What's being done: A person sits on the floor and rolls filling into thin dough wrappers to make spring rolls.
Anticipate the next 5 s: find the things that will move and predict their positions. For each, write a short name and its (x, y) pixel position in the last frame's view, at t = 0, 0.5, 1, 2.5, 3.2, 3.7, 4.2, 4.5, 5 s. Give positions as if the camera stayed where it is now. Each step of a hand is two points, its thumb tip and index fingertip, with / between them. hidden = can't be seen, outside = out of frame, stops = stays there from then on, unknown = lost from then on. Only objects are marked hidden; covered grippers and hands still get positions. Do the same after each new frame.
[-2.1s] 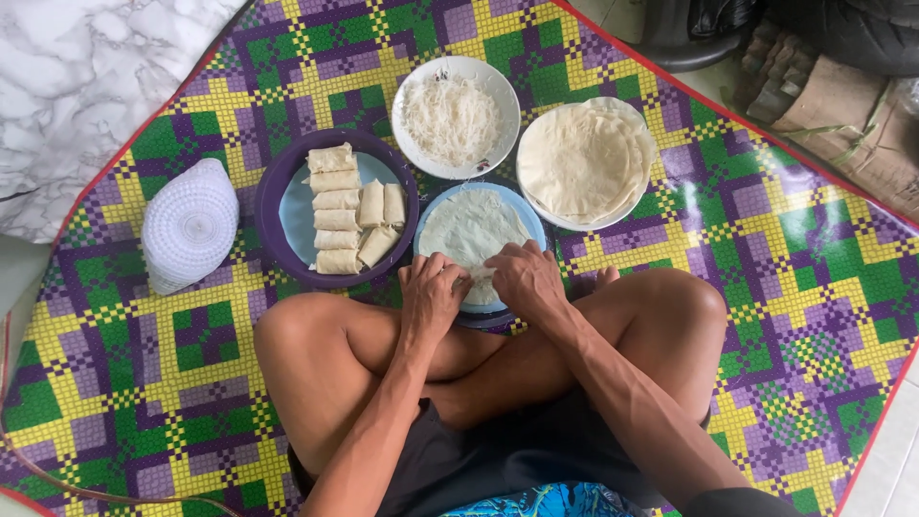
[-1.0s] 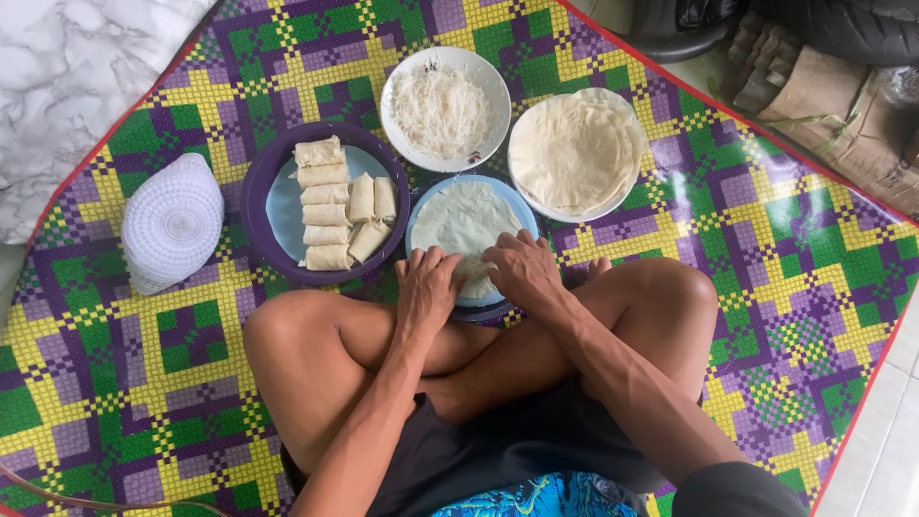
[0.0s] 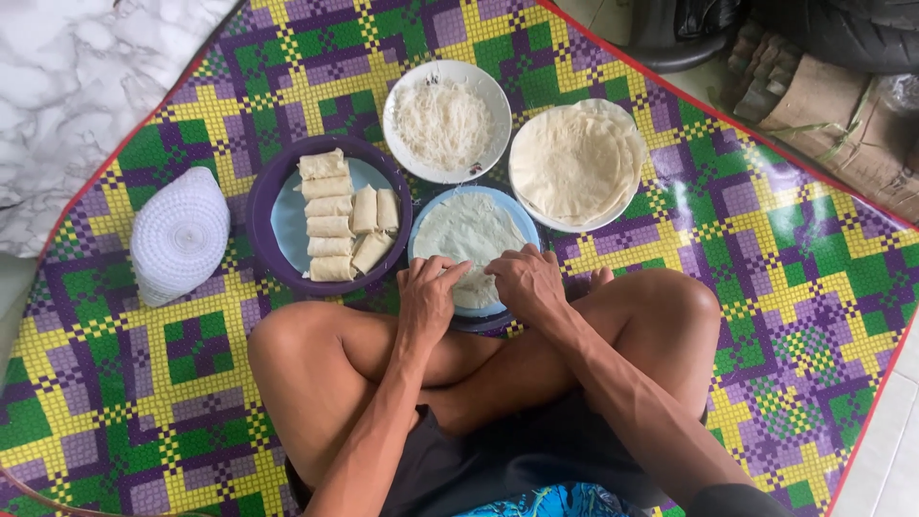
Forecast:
left hand: (458, 278)/(470, 268) (446, 248)/(452, 226) (426, 172)/(432, 156) (430, 170)/(436, 152) (435, 172)/(443, 158) (426, 219)/(437, 215) (443, 282)/(450, 269) (452, 280)/(456, 266) (470, 299)/(465, 277)
right hand: (499, 272)/(492, 273) (490, 275)/(484, 246) (467, 170)/(468, 149) (458, 182)/(458, 175) (458, 179)/(458, 184) (488, 189)/(491, 182) (491, 282)/(471, 273) (485, 277)/(484, 275) (498, 278)/(489, 273)

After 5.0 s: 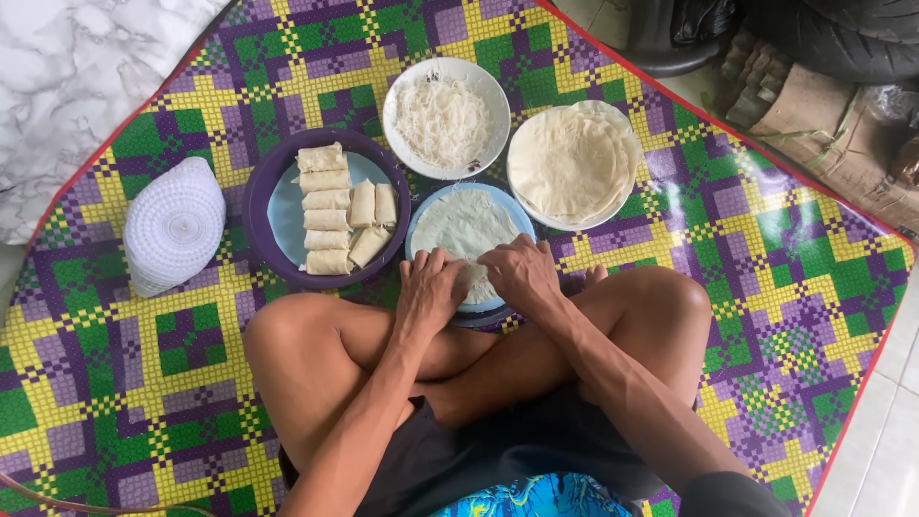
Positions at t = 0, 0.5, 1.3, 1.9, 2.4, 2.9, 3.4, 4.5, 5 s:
left hand: (466, 289)/(462, 268) (475, 286)/(463, 261) (453, 277)/(454, 263) (456, 272)/(457, 254) (455, 282)/(458, 275) stops
right hand: (495, 268)/(485, 263) (484, 284)/(483, 263) (494, 276)/(490, 272) (490, 262)/(482, 264) (502, 262)/(488, 267) (488, 272)/(473, 270) (497, 272)/(491, 256) (495, 271)/(492, 281) (502, 277)/(487, 284)

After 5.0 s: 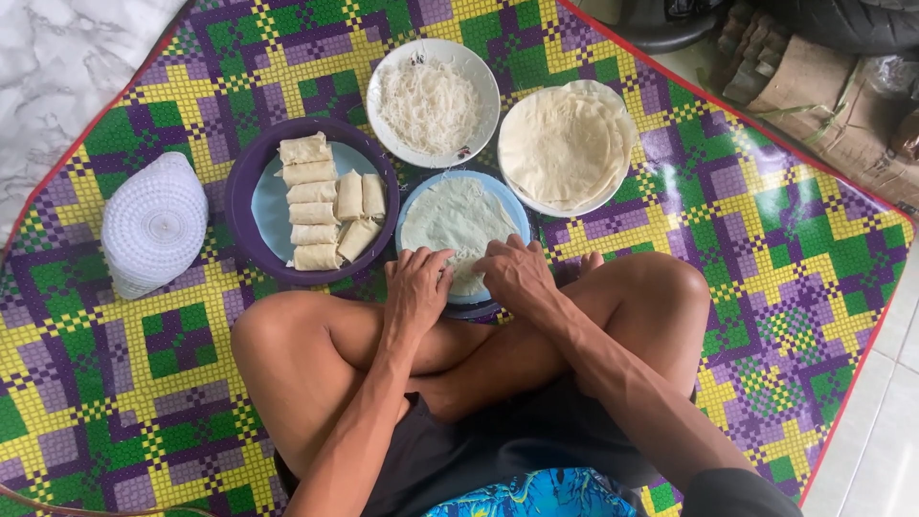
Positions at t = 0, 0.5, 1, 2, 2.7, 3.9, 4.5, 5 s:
left hand: (452, 270)/(451, 255) (460, 254)/(455, 238) (421, 152)/(422, 128) (420, 146)/(422, 129) (416, 162)/(420, 141) (456, 274)/(449, 263) (451, 275)/(446, 252) (449, 273)/(444, 260)
right hand: (495, 267)/(480, 274) (484, 248)/(480, 240) (473, 150)/(466, 137) (434, 158)/(442, 160) (453, 149)/(451, 150) (474, 275)/(473, 253) (477, 262)/(473, 260) (482, 264)/(476, 259)

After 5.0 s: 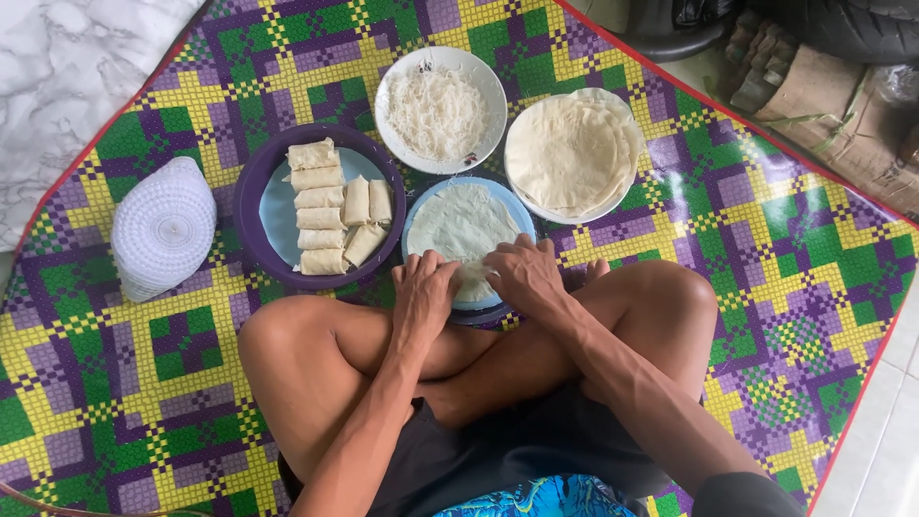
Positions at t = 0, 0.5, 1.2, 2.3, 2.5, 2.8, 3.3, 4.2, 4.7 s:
left hand: (461, 280)/(456, 267) (468, 285)/(459, 262) (476, 277)/(460, 253) (465, 273)/(467, 257) (450, 265)/(462, 241) (462, 274)/(474, 254) (461, 275)/(475, 260) stops
right hand: (494, 271)/(487, 267) (487, 284)/(481, 258) (497, 264)/(479, 260) (488, 259)/(476, 245) (499, 256)/(473, 236) (502, 262)/(467, 236) (503, 262)/(467, 230) (506, 254)/(478, 222) (496, 261)/(472, 224)

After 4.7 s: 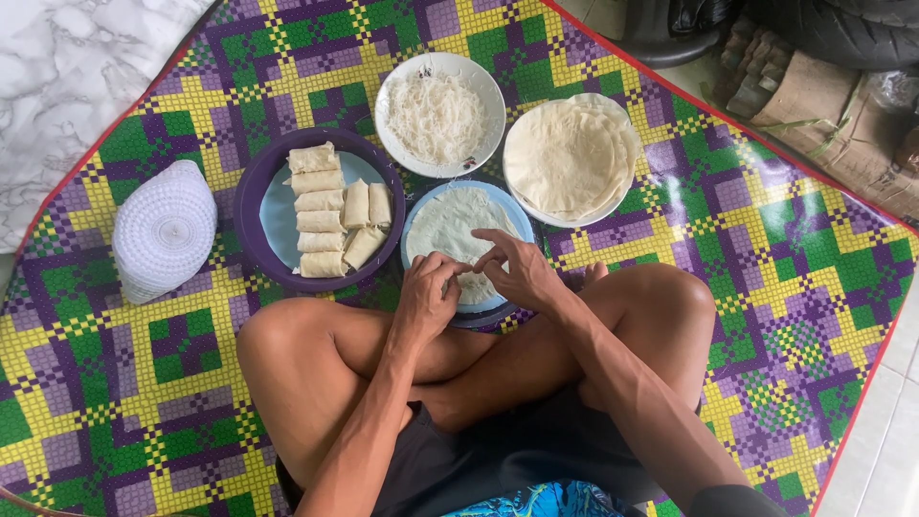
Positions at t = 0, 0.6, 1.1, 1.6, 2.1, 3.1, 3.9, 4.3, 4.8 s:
left hand: (456, 280)/(474, 272) (458, 278)/(470, 266) (463, 272)/(466, 261) (464, 275)/(463, 253) (461, 272)/(463, 255) (465, 280)/(464, 274) (470, 277)/(464, 256) (469, 283)/(465, 262) (447, 269)/(457, 242)
right hand: (497, 267)/(473, 230) (486, 271)/(477, 237) (491, 258)/(476, 238) (499, 261)/(480, 242) (501, 262)/(481, 239) (493, 264)/(488, 261) (482, 262)/(481, 239) (486, 256)/(481, 238) (490, 263)/(471, 241)

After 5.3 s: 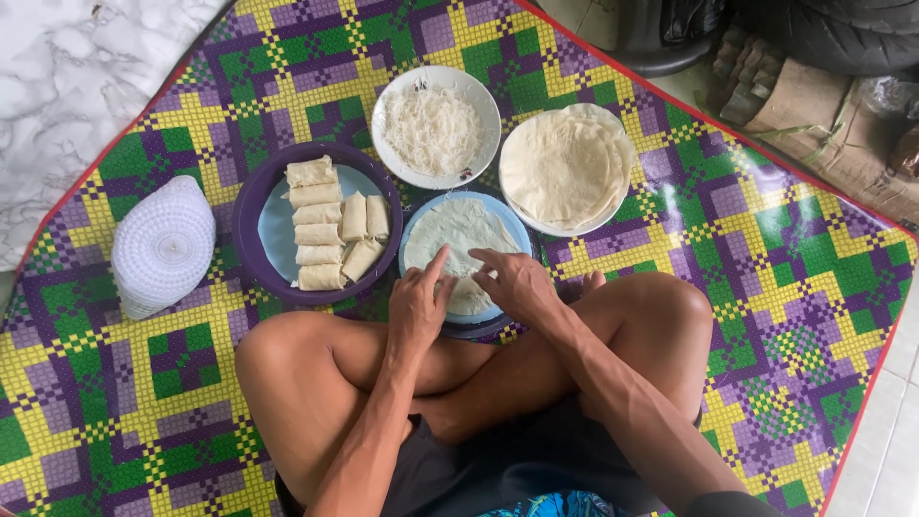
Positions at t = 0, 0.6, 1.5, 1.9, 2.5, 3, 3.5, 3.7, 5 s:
left hand: (456, 277)/(448, 247) (464, 281)/(454, 280) (429, 183)/(425, 173) (431, 170)/(432, 160) (431, 166)/(432, 157) (424, 216)/(428, 205) (439, 279)/(442, 269) (441, 282)/(444, 272) (458, 298)/(455, 285)
right hand: (481, 275)/(469, 253) (488, 271)/(476, 259) (469, 179)/(469, 169) (456, 164)/(463, 169) (455, 160)/(456, 167) (482, 189)/(488, 188) (480, 288)/(481, 289) (483, 276)/(484, 287) (483, 291)/(476, 281)

